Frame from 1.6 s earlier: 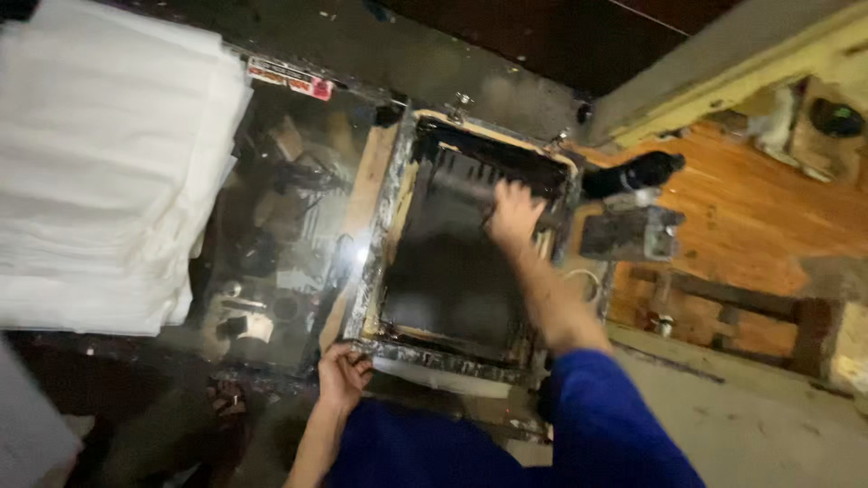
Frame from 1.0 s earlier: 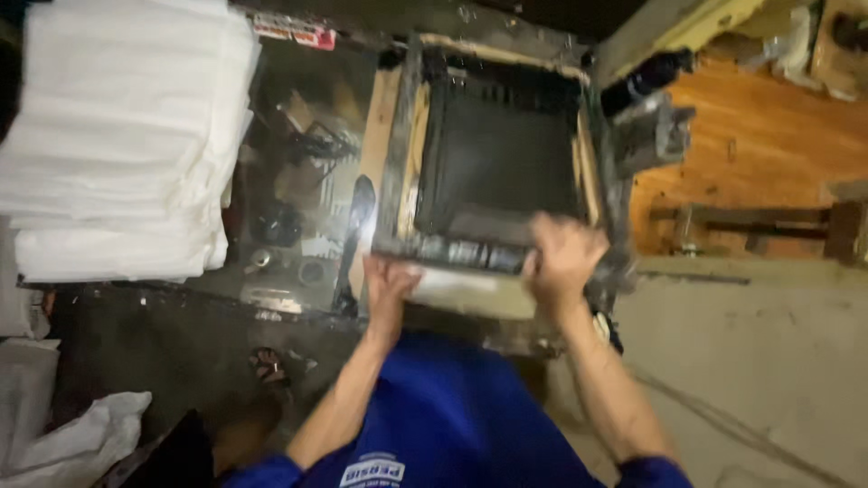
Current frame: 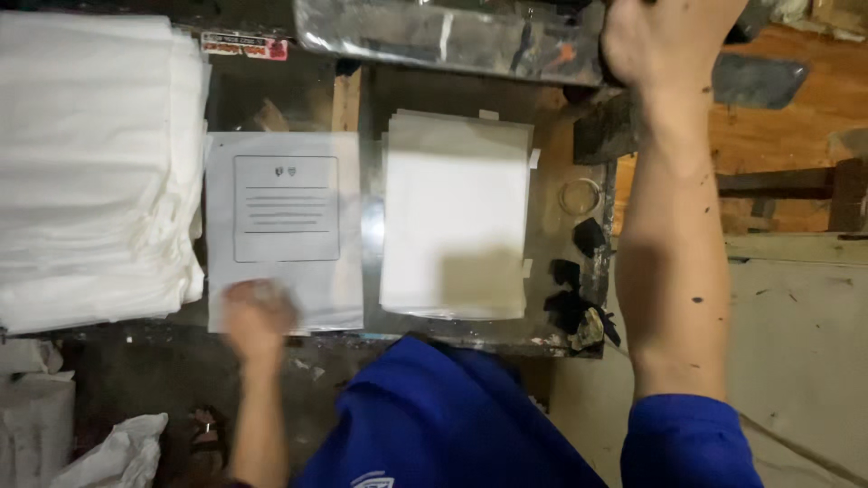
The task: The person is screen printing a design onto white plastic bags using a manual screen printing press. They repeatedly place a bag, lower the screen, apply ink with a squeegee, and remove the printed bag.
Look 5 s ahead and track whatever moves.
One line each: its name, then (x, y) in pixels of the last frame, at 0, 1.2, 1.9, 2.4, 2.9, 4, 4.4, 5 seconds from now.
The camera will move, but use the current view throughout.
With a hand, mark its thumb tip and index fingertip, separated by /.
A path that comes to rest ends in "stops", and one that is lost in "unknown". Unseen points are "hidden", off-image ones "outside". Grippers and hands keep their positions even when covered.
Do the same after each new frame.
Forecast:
hinged screen printing frame: hidden (452, 189) (491, 157) hidden hidden hidden (534, 29) (529, 25)
black squeegee: hidden (466, 102) (557, 140) hidden hidden hidden outside outside
white plastic bag: (456, 217) (456, 217) (456, 217) (450, 232) (347, 222) (92, 436) hidden hidden
left hand: (274, 288)/(258, 288) (372, 300)/(379, 298) (414, 284)/(402, 261) (394, 283)/(388, 270) (294, 293)/(279, 266) (404, 254)/(405, 236) (393, 264)/(409, 240) (393, 232)/(388, 223)

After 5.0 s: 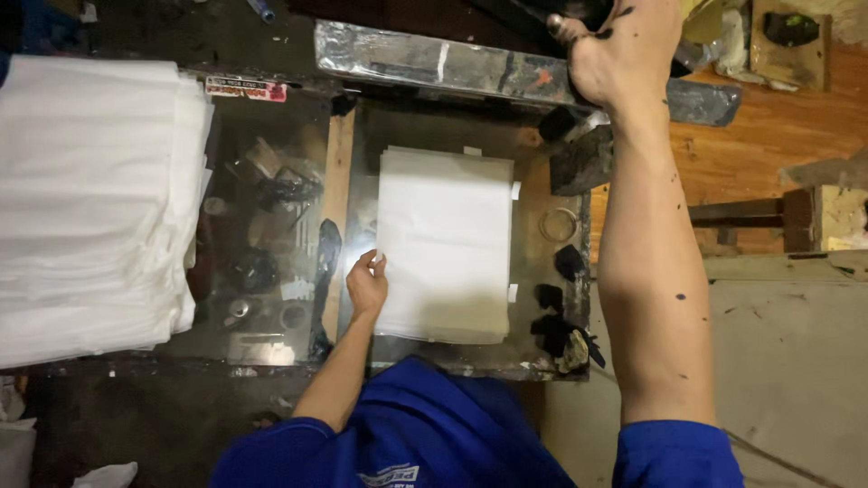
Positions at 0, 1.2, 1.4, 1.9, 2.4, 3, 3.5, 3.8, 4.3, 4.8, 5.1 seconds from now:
hinged screen printing frame: (502, 75) (500, 81) (498, 83) (499, 82) (496, 97) (498, 99) (447, 190) (439, 213) (437, 214) (436, 204) (437, 211)
black squeegee: (576, 19) (546, 19) (543, 22) (550, 27) (540, 38) (544, 40) (469, 228) (458, 163) (453, 261) (450, 249) (453, 126)
white plastic bag: (445, 247) (452, 247) (452, 248) (445, 250) (445, 254) (430, 318) stops
left hand: (382, 261)/(377, 252) (416, 255)/(404, 240) (422, 255)/(408, 233) (396, 252)/(387, 262) (397, 253)/(382, 260) (391, 263)/(363, 261) (375, 305)/(358, 285) (383, 333)/(358, 310) (383, 333)/(359, 309) (376, 322)/(346, 311) (376, 327)/(357, 314)
right hand: (563, 10)/outside (557, 29)/outside (549, 24)/outside (554, 28)/outside (537, 39)/(567, 4) (545, 51)/outside (496, 247)/(500, 221) (460, 179)/(457, 156) (458, 276)/(454, 242) (464, 244)/(455, 219) (457, 143)/(457, 119)

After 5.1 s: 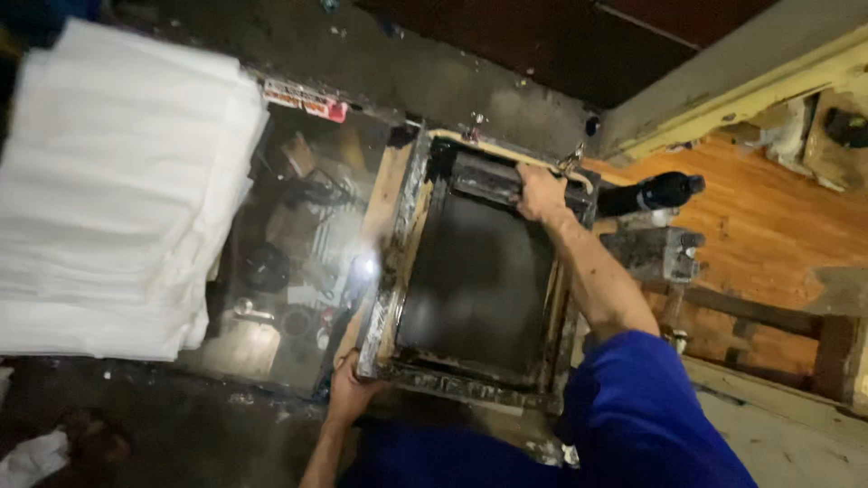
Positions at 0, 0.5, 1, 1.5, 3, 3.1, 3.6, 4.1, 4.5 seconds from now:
hinged screen printing frame: (477, 271) (497, 292) (598, 216) (623, 161) (479, 265) (479, 272) (581, 249) (512, 264) (483, 270)
black squeegee: (513, 187) (508, 370) (756, 179) hidden (479, 333) (478, 346) (693, 240) (543, 315) (488, 342)
white plastic bag: (451, 390) (451, 390) (451, 390) (434, 292) (289, 306) (289, 306) (289, 306) hidden hidden
left hand: (390, 382)/(373, 362) (415, 365)/(389, 339) (422, 350)/(415, 334) (348, 323)/(355, 322) (359, 371)/(359, 374) (361, 373)/(361, 376) (419, 352)/(411, 344) (268, 339)/(253, 314) (361, 361)/(369, 361)
right hand: (513, 205)/(519, 181) (522, 395)/(530, 361) (729, 219)/(776, 145) (760, 134)/(795, 148) (481, 345)/(479, 310) (484, 353)/(479, 322) (666, 274)/(724, 219) unknown

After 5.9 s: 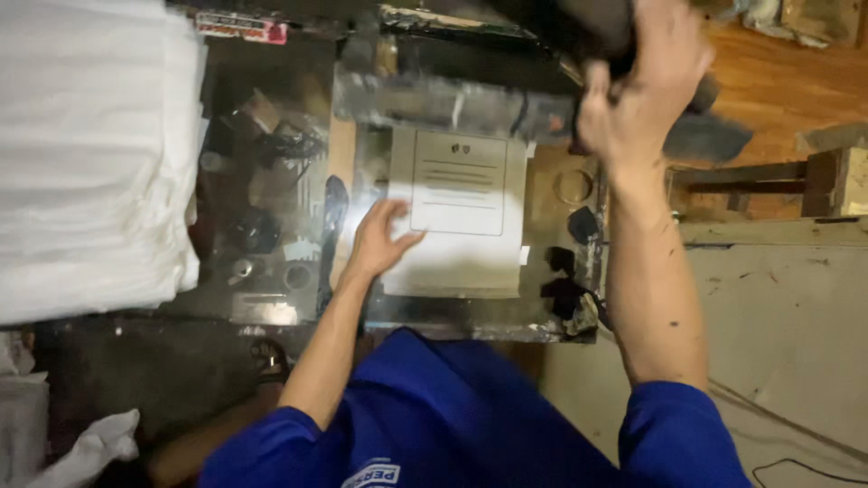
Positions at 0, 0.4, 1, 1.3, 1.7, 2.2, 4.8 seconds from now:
hinged screen printing frame: (509, 81) outside (485, 120) (463, 177) (453, 164) (438, 160) hidden
black squeegee: (604, 41) (552, 119) (503, 194) (486, 221) (468, 246) (468, 161) hidden
white plastic bag: (456, 214) (460, 200) (292, 213) (292, 213) (292, 213) (292, 213) hidden
left hand: (424, 240)/(409, 211) (412, 255)/(404, 242) (247, 288)/(236, 273) (361, 302)/(358, 281) (367, 284)/(365, 290) (374, 284)/(370, 288) (55, 150)/(39, 149)
right hand: (593, 71)/(619, 7) outside unknown

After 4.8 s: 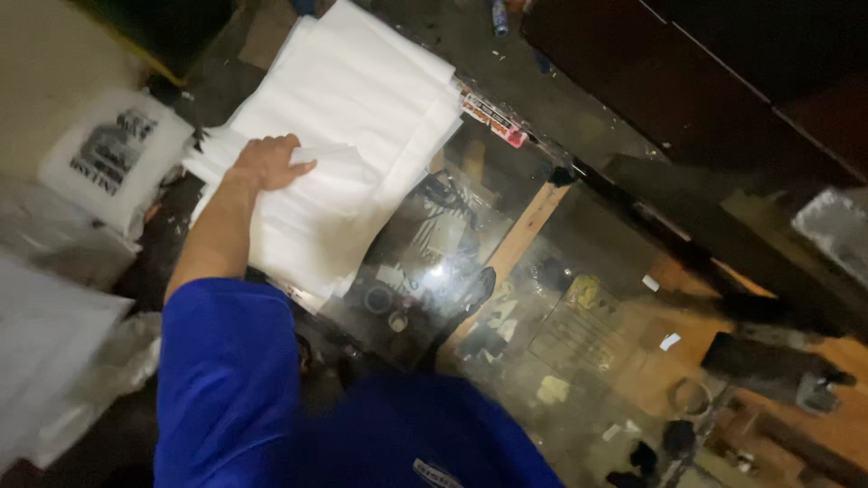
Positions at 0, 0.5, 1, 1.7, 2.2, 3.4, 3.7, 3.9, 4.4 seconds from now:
hinged screen printing frame: hidden hidden (783, 269) (816, 320) (802, 341) (823, 316) (830, 309) (817, 321) (858, 370)
bunch of white plastic bags: (292, 176) (306, 108) (328, 266) outside outside (570, 361) (579, 368) (580, 375) (569, 357)
left hand: (312, 165)/(297, 152) (308, 109)/(285, 93) (329, 264)/(302, 163) outside outside (515, 412)/(485, 416) (534, 366)/(489, 339) (521, 373)/(493, 344) (574, 271)/(546, 253)

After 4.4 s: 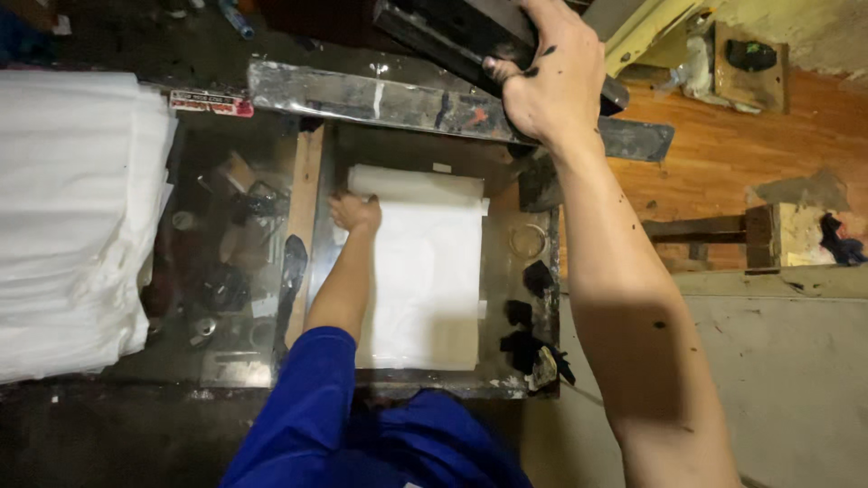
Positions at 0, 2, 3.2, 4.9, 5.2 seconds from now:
hinged screen printing frame: (441, 111) (435, 146) (405, 221) hidden hidden
black squeegee: (488, 47) (519, 107) (426, 285) hidden hidden
white plastic bag: hidden hidden hidden (391, 256) (283, 285)
left hand: (373, 194)/(343, 193) (393, 369)/(396, 330) (347, 341)/(316, 323) (296, 306)/(297, 304) (199, 337)/(176, 321)
right hand: (494, 63)/outside (494, 129)/(511, 84) (427, 303)/(425, 275) unknown

